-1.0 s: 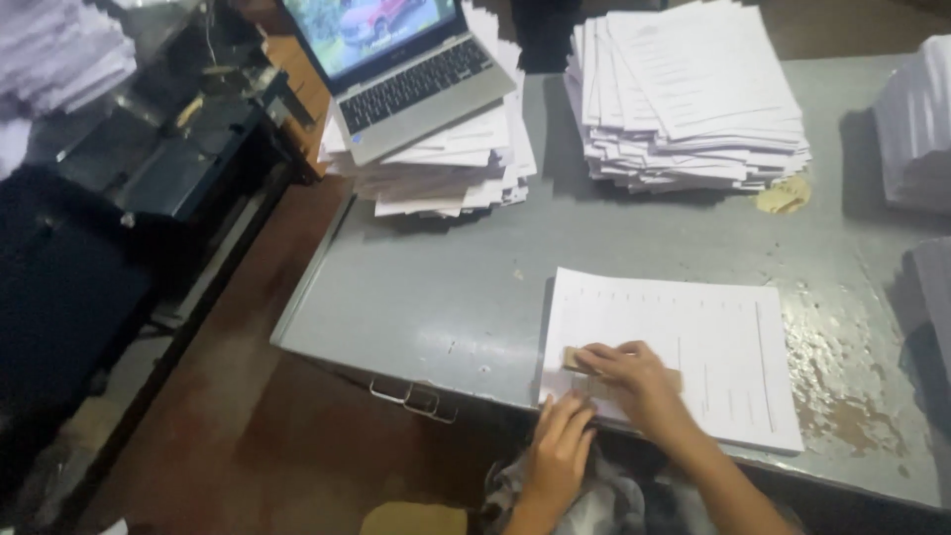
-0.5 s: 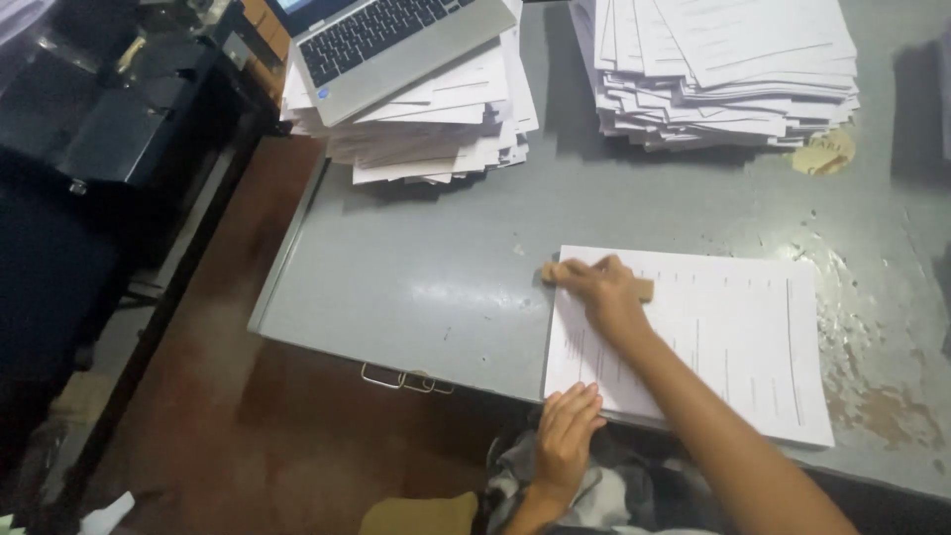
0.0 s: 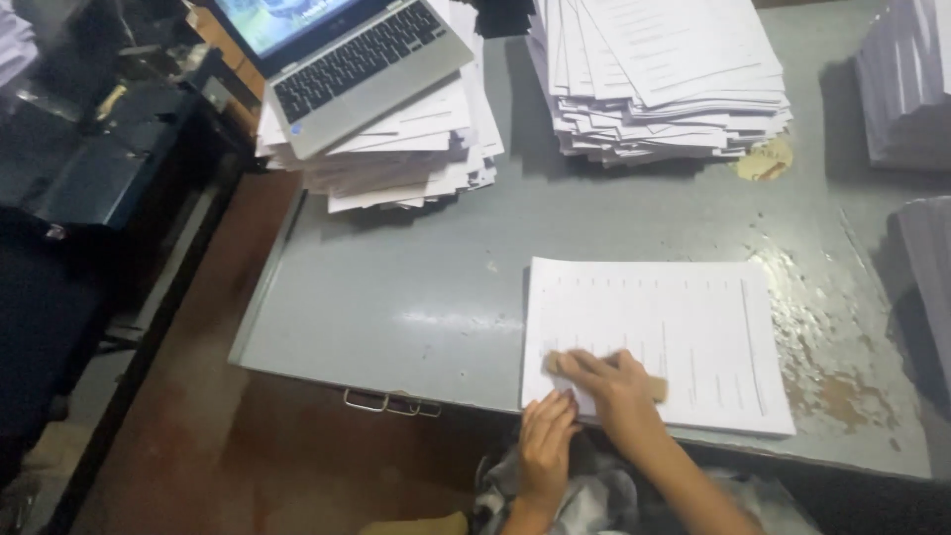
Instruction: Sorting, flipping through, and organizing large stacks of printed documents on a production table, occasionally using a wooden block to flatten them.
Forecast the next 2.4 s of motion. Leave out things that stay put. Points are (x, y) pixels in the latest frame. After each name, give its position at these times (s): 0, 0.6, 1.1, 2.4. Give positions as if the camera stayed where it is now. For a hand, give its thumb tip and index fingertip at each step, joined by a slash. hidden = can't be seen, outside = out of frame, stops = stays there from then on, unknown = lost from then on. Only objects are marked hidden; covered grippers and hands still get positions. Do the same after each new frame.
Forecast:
wooden block: (605, 376) (819, 329) (839, 332) (839, 332)
thin stack of printed sheets: (654, 343) (654, 343) (648, 349) (671, 385)
left hand: (573, 422)/(576, 407) (580, 434)/(577, 414) (518, 410)/(513, 382) (529, 409)/(518, 383)
right hand: (575, 382)/(561, 357) (771, 287)/(811, 304) (768, 424)/(783, 387) (793, 440)/(788, 429)

